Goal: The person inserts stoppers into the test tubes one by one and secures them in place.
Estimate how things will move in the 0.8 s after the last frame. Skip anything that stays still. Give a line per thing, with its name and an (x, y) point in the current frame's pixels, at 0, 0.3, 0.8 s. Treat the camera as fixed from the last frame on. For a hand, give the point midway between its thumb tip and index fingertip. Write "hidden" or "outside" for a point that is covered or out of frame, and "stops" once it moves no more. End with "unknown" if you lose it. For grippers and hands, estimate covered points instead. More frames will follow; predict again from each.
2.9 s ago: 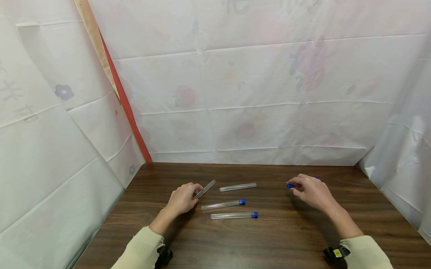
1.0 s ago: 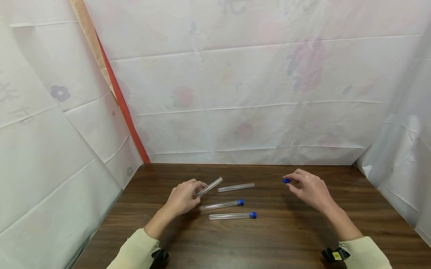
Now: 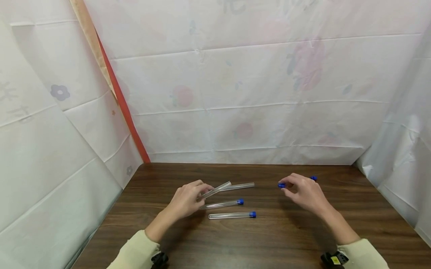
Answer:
blue stopper: (281, 185) (278, 187) (273, 189)
right hand: (277, 189) (274, 190) (268, 192)

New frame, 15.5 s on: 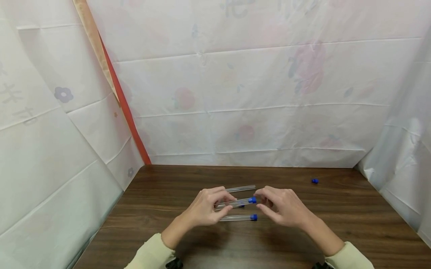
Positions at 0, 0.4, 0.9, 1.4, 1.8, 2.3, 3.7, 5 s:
clear test tube: (233, 203) (235, 205) (236, 205) (236, 205) (238, 207) (238, 206) (230, 200) (214, 199)
blue stopper: (253, 200) (254, 202) (254, 202) (254, 202) (256, 204) (256, 203) (250, 197) (231, 195)
left hand: (228, 206) (229, 207) (231, 208) (230, 208) (231, 210) (231, 209) (219, 204) (201, 203)
right hand: (250, 202) (249, 203) (249, 204) (249, 207) (251, 210) (251, 208) (265, 197) (291, 183)

